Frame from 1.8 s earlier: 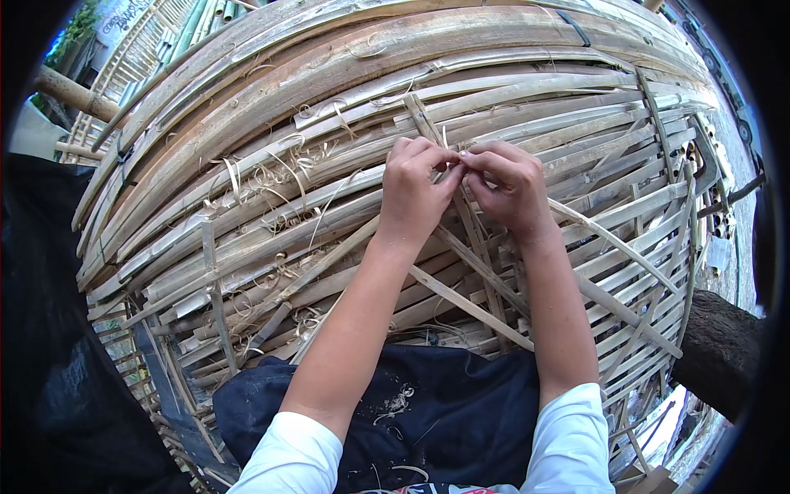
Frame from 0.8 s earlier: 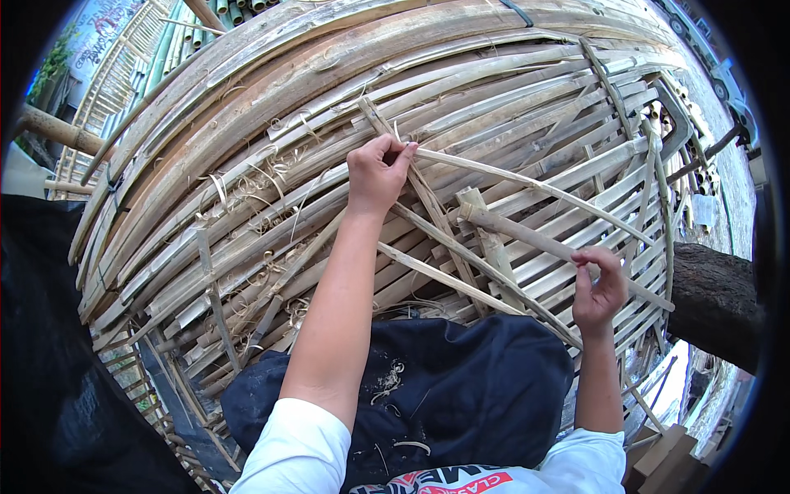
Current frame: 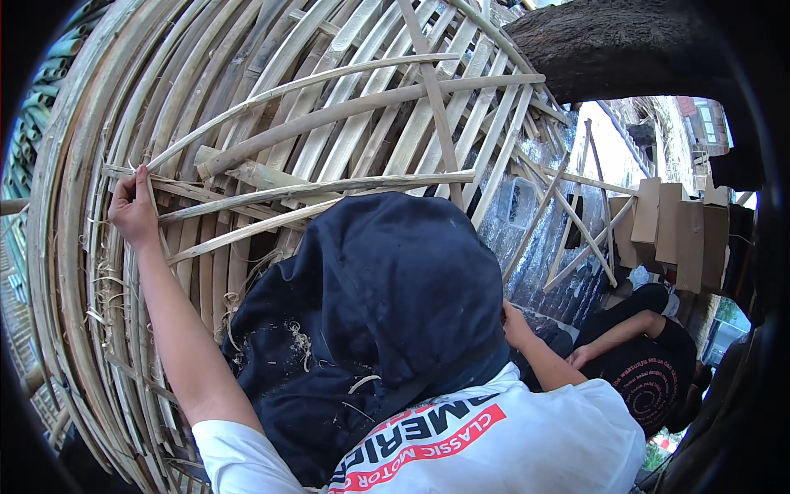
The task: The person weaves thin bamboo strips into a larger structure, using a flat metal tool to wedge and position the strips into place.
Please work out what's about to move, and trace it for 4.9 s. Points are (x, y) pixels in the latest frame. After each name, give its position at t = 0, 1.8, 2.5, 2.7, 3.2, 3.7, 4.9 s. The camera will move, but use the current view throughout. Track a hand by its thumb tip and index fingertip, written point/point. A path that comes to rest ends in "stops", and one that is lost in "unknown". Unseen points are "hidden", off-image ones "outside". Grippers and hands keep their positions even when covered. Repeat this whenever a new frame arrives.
flat metal blade tool: hidden (211, 138) (174, 171) (181, 180) (178, 176) (183, 184) (185, 176)
thin bamboo strip: (294, 85) (288, 89) (281, 92) (280, 94) (278, 94) (275, 99) (264, 109)
left hand: (142, 166)/(143, 176) (161, 154)/(162, 165) (159, 159)/(160, 168) (161, 159)/(160, 169) (162, 160)/(160, 165) stops
right hand: (495, 320)/(493, 308) (222, 204)/(221, 163) (235, 218)/(197, 184) (239, 218)/(203, 188) (238, 223)/(201, 192) (243, 222)/(205, 193) (245, 223)/(208, 194)

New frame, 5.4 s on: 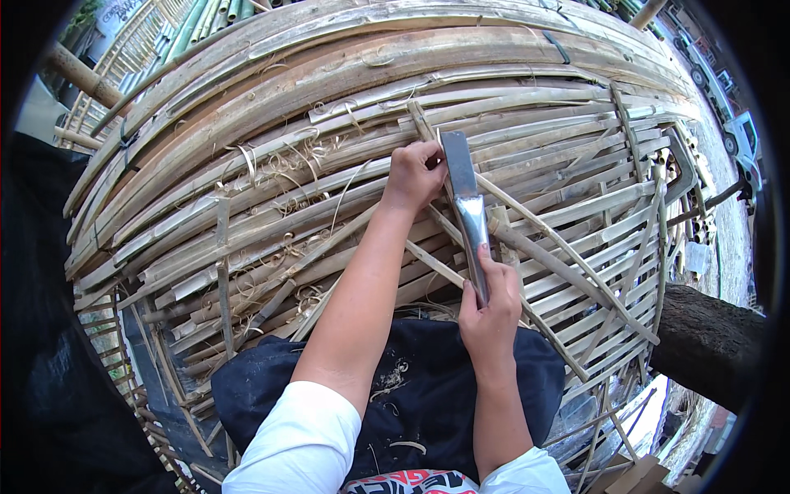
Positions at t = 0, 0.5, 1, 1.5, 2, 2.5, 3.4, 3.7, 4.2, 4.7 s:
flat metal blade tool: (470, 211) (474, 212) (474, 212) (473, 210) (475, 209) (474, 209) (492, 199) (484, 200) (481, 202) (473, 205)
right hand: (475, 281)/(483, 242) (474, 281)/(483, 242) (478, 284)/(486, 245) (480, 281)/(491, 240) (480, 280)/(487, 239) (480, 279)/(493, 240) (485, 279)/(500, 240) (484, 279)/(498, 239) (487, 279)/(493, 236) (482, 275)/(488, 233)

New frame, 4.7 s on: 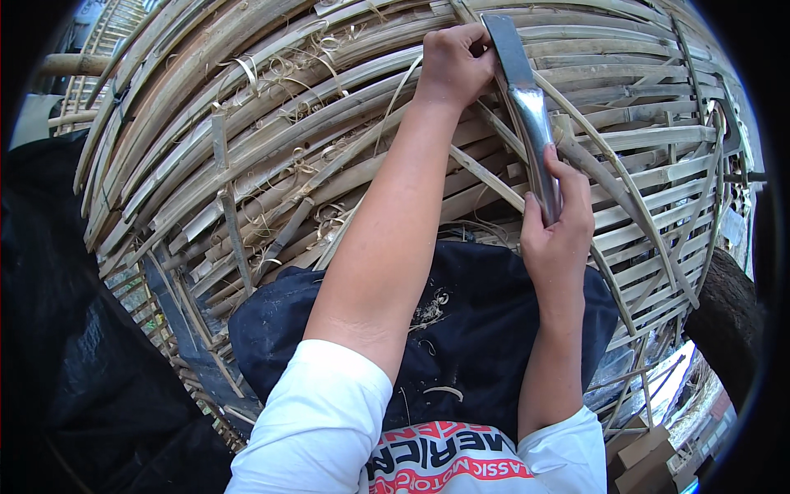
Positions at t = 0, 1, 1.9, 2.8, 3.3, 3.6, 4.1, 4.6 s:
flat metal blade tool: (528, 106) (527, 101) (530, 101) (541, 90) (527, 94) (526, 101) (530, 99) (534, 96)

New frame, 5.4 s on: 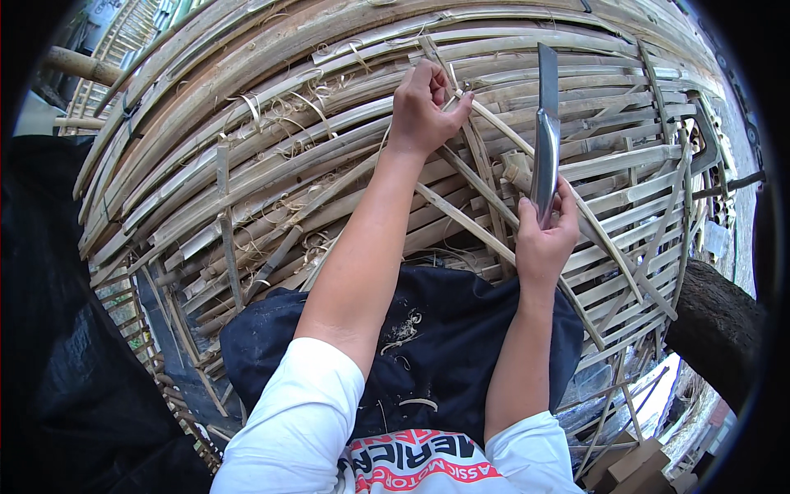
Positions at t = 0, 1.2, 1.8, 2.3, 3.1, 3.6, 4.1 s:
flat metal blade tool: (547, 131) (510, 136) (505, 139) (505, 140) (501, 137) (502, 133) (509, 128)
left hand: (469, 94)/(444, 86) (484, 161)/(501, 135) (480, 158)/(502, 125) (482, 159)/(507, 123) (483, 157)/(508, 123) (486, 157)/(510, 123) (479, 157)/(507, 126)
right hand: (528, 198)/(556, 173) (519, 198)/(536, 159) (513, 207)/(525, 162) (513, 207)/(524, 171) (507, 206)/(516, 172) (508, 205)/(515, 170) (512, 201)/(526, 166)

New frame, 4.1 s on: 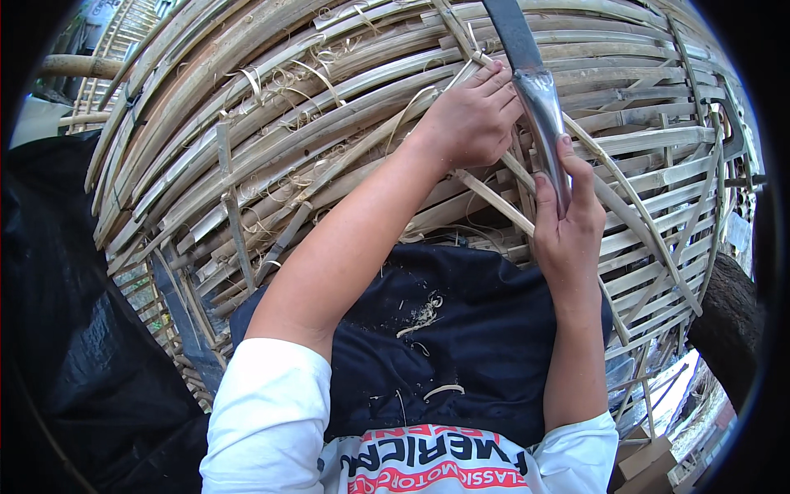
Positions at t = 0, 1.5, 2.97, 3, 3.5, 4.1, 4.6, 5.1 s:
flat metal blade tool: (537, 90) (514, 101) (573, 75) (573, 74) (582, 77) (580, 71) (562, 71) (557, 66)
thin bamboo strip: (599, 153) (596, 150) (554, 115) (554, 115) (562, 124) (630, 194) stops
left hand: (502, 125)/(532, 92) (502, 120)/(531, 87) (459, 57)/(418, 36) (449, 50)/(406, 27) (475, 56)/(454, 54) (499, 66)/(459, 66) (497, 64)/(458, 66) (488, 60)/(467, 72)
right hand: (542, 174)/(557, 134) (527, 170)/(531, 132) (563, 144)/(582, 128) (563, 143)/(582, 128) (573, 142)/(592, 129) (572, 135)/(590, 123) (569, 133)/(588, 120) (568, 130)/(586, 120)

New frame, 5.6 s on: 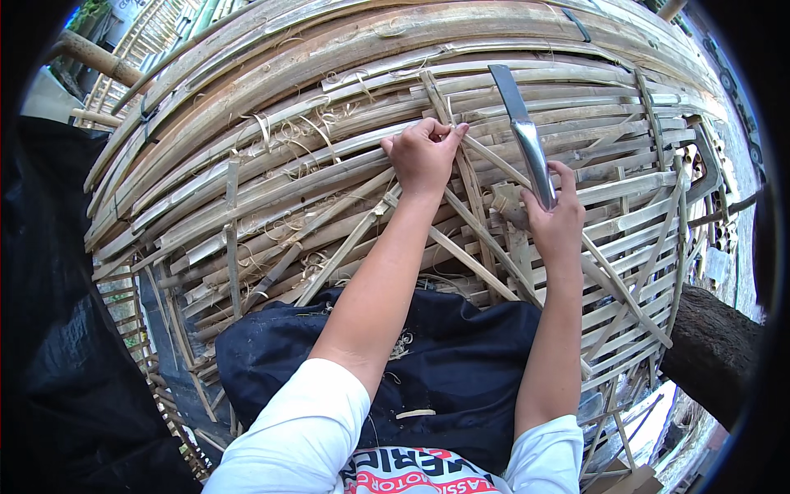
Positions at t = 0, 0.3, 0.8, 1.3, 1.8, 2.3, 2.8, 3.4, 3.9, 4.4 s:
flat metal blade tool: (525, 135) (497, 177) (502, 172) (492, 181) (493, 178) (498, 179) (493, 180) (504, 172) (505, 167) (489, 171)
thin bamboo strip: (588, 243) (572, 223) (567, 222) (564, 217) (562, 214) (564, 217) (565, 219) (565, 218) (568, 218) (559, 211)
right hand: (529, 191)/(544, 168) (511, 240)/(520, 196) (512, 236)/(520, 195) (509, 242)/(515, 204) (509, 240)/(515, 199) (512, 243)/(519, 204) (509, 240)/(516, 207) (510, 242)/(519, 213) (511, 238)/(518, 208) (509, 229)/(513, 198)

